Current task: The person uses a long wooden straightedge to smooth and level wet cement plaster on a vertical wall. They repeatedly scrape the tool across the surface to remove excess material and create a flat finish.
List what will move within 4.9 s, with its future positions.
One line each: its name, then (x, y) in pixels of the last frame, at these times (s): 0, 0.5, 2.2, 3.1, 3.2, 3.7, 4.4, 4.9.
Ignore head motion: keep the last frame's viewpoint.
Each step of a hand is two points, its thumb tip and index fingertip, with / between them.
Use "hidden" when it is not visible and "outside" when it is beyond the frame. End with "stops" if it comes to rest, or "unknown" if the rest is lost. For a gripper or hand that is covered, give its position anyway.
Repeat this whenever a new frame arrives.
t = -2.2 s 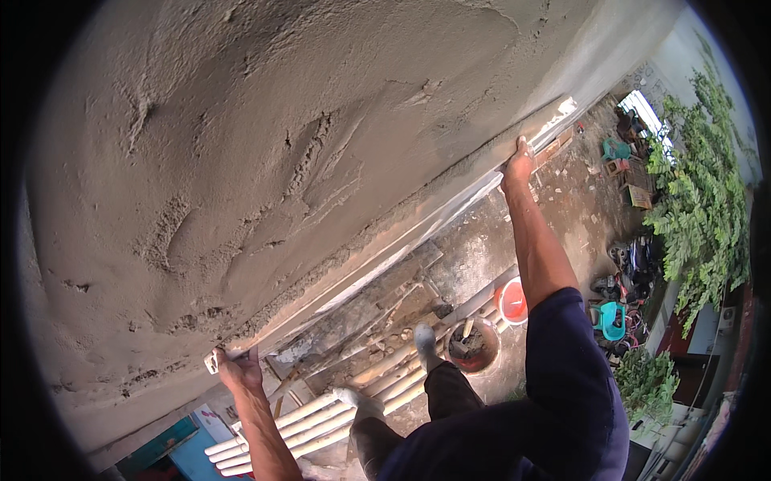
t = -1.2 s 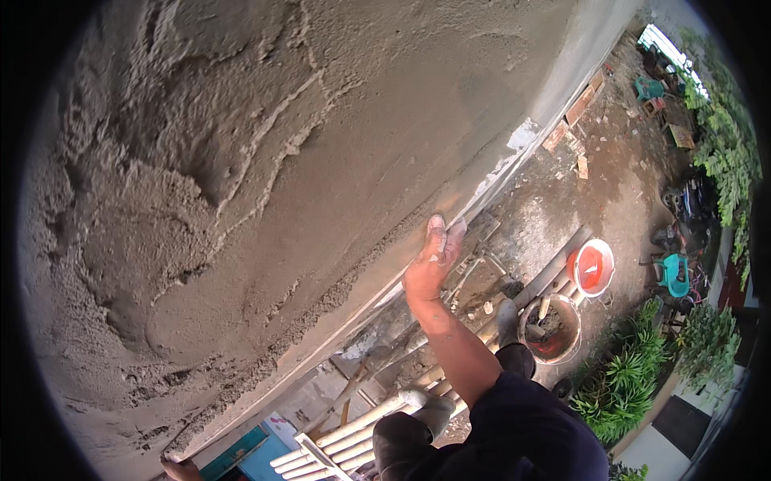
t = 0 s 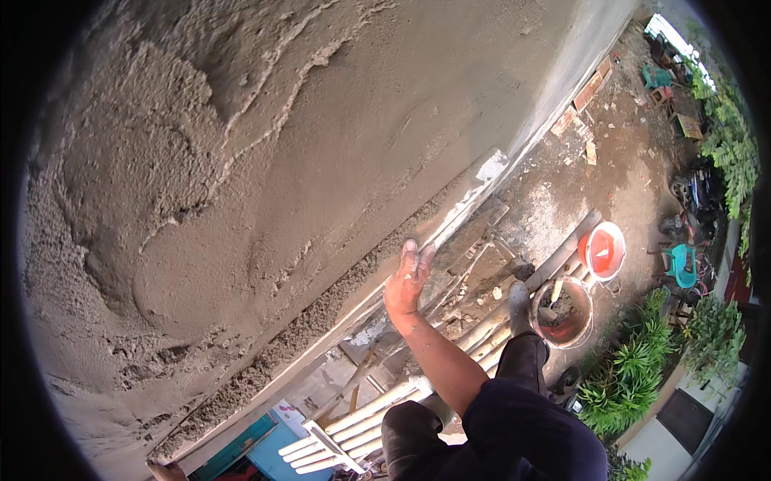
long wooden straightedge: (331, 315) (424, 210) (448, 134) (337, 306) (347, 299) (468, 142) (334, 282) (323, 276)
left hand: (145, 455)/(149, 450) (181, 431)/(182, 421) (150, 429)/(153, 409) (149, 459)/(151, 460) (147, 460)/(148, 461) (142, 437)/(143, 421) (147, 441)/(151, 430) (144, 455)/(144, 448)
right hand: (411, 244)/(429, 245) (537, 95)/(544, 110) (587, 24)/(578, 22) (399, 241)/(450, 198) (437, 201)/(455, 188) (587, 24)/(583, 22) (470, 163)/(491, 157) (418, 178)/(457, 152)

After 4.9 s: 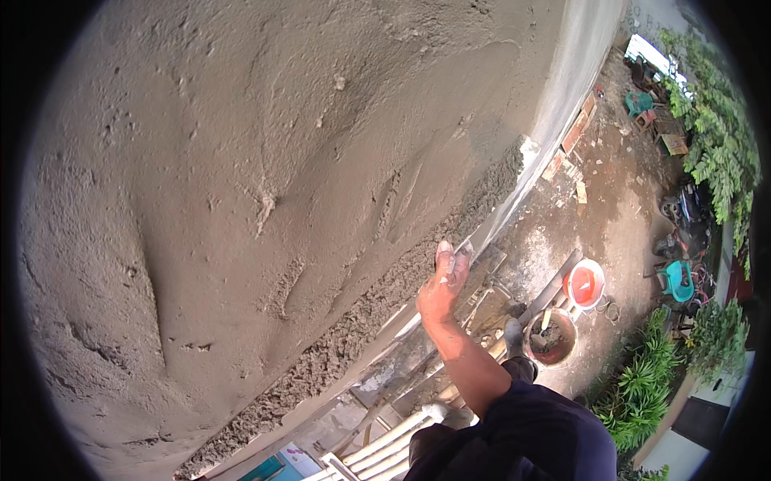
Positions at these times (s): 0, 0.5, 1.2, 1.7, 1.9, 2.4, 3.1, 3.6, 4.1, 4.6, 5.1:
long wooden straightedge: (367, 319) (438, 218) (302, 376) (272, 401) (255, 399) (267, 306) (297, 341) (332, 300) (338, 224) (275, 349) (228, 338)
left hand: (176, 472)/(176, 466) (193, 449)/(191, 434) (198, 456)/(202, 447) (171, 478)/(166, 468) (155, 477)/(154, 470) (131, 465)/(146, 456) (141, 474)/(145, 473) (149, 477)/(151, 474) (158, 476)/(167, 465) outside/(160, 475) outside
right hand: (432, 258)/(454, 240) (557, 85)/(545, 87) (497, 156)/(495, 148) (483, 198)/(478, 180) (510, 154)/(499, 142) (568, 34)/(566, 28) (378, 285)/(406, 264) (471, 170)/(492, 179) outside/(562, 6) (375, 243)/(428, 196) (466, 77)/(512, 31)

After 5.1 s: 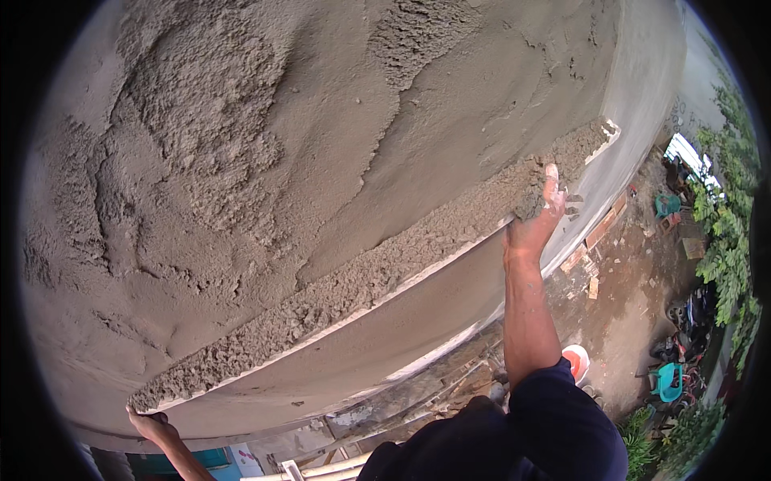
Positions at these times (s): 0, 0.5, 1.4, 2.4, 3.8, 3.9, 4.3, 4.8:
long wooden straightedge: (379, 274) (461, 164) (331, 347) (415, 375) (519, 386) (521, 387) (601, 400) (362, 444)
left hand: (128, 404)/(137, 399) (147, 389)/(167, 386) (150, 387)/(152, 386) unknown
right hand: (518, 190)/(543, 171) (633, 57)/(627, 53) (450, 299)/(449, 301) (529, 406)/(524, 400) (543, 400)/(546, 399) (545, 412)/(543, 413) (531, 415)/(522, 419) (510, 396)/(515, 386)

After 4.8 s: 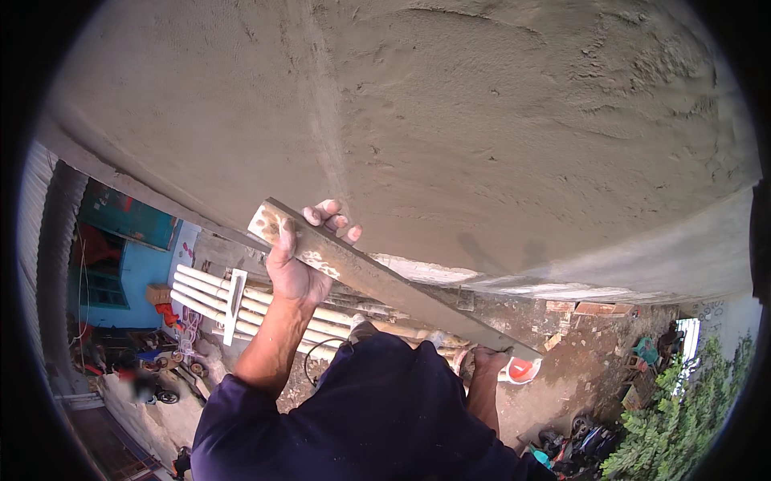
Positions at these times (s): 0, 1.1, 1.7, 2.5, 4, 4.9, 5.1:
long wooden straightedge: (392, 286) (464, 184) (515, 155) (599, 151) (617, 171) (535, 117) (546, 103)
left hand: (278, 226)/(315, 226) (287, 157)/(290, 158) (338, 128)/(331, 135) (273, 104)/(264, 76) (320, 105)/(312, 81) (251, 113)/(248, 96) (262, 87)/(256, 74)
right hand: (500, 341)/(506, 337) (590, 209)/(584, 217) (669, 203)/(660, 198) (659, 179)/(660, 196) (670, 192)/(667, 208) (658, 170)/(670, 172) (686, 179)/(683, 175)

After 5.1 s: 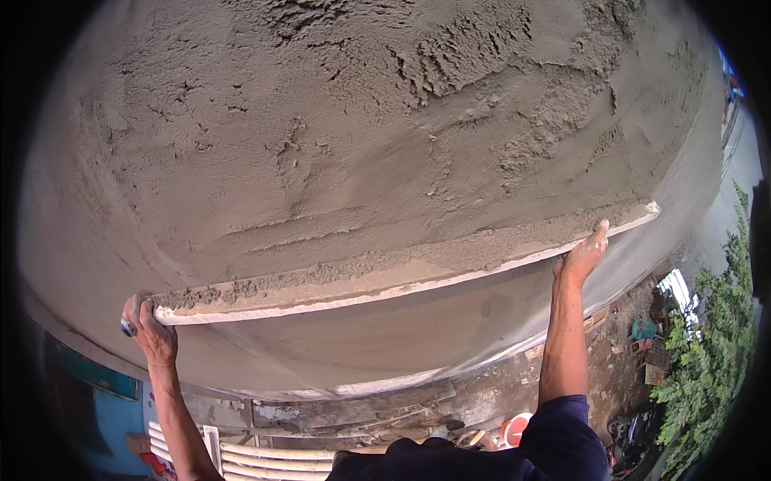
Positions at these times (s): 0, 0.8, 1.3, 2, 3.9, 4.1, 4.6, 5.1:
long wooden straightedge: (404, 272) (419, 288) (423, 270) (389, 254) (568, 0) (418, 94) (481, 51) outside
left hand: (159, 305)/(148, 300) (180, 326)/(180, 314) (170, 305)/(157, 297) (117, 308)/(104, 295) (101, 125)/(85, 82) (111, 199)/(89, 176) (108, 144)/(78, 119) unknown
right hand: (601, 227)/(598, 220) (599, 237)/(592, 236) (640, 209)/(629, 205) (617, 194)/(629, 189) (717, 97)/(707, 95) (706, 130)/(692, 130) (700, 130)/(687, 129) (705, 101)/(697, 101)

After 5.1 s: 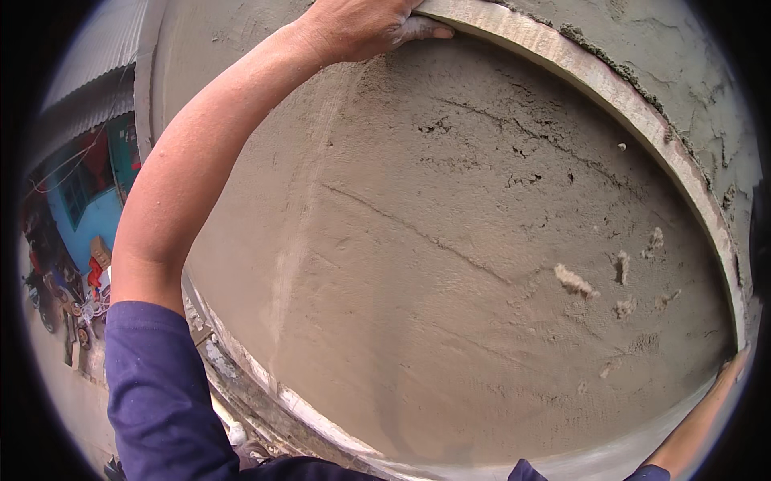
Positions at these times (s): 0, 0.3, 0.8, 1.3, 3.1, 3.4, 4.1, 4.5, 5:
long wooden straightedge: (632, 108) (499, 211) (414, 291) (712, 149) (728, 242) (720, 241) (554, 399) (439, 384) (538, 370)
left hand: (437, 21)/outside (287, 120)/(284, 95) (222, 170)/(221, 150) outside (379, 42)/(380, 8) (398, 51)/(400, 13) (296, 175)/(294, 167) (246, 172)/(249, 168) (247, 153)/(259, 127)

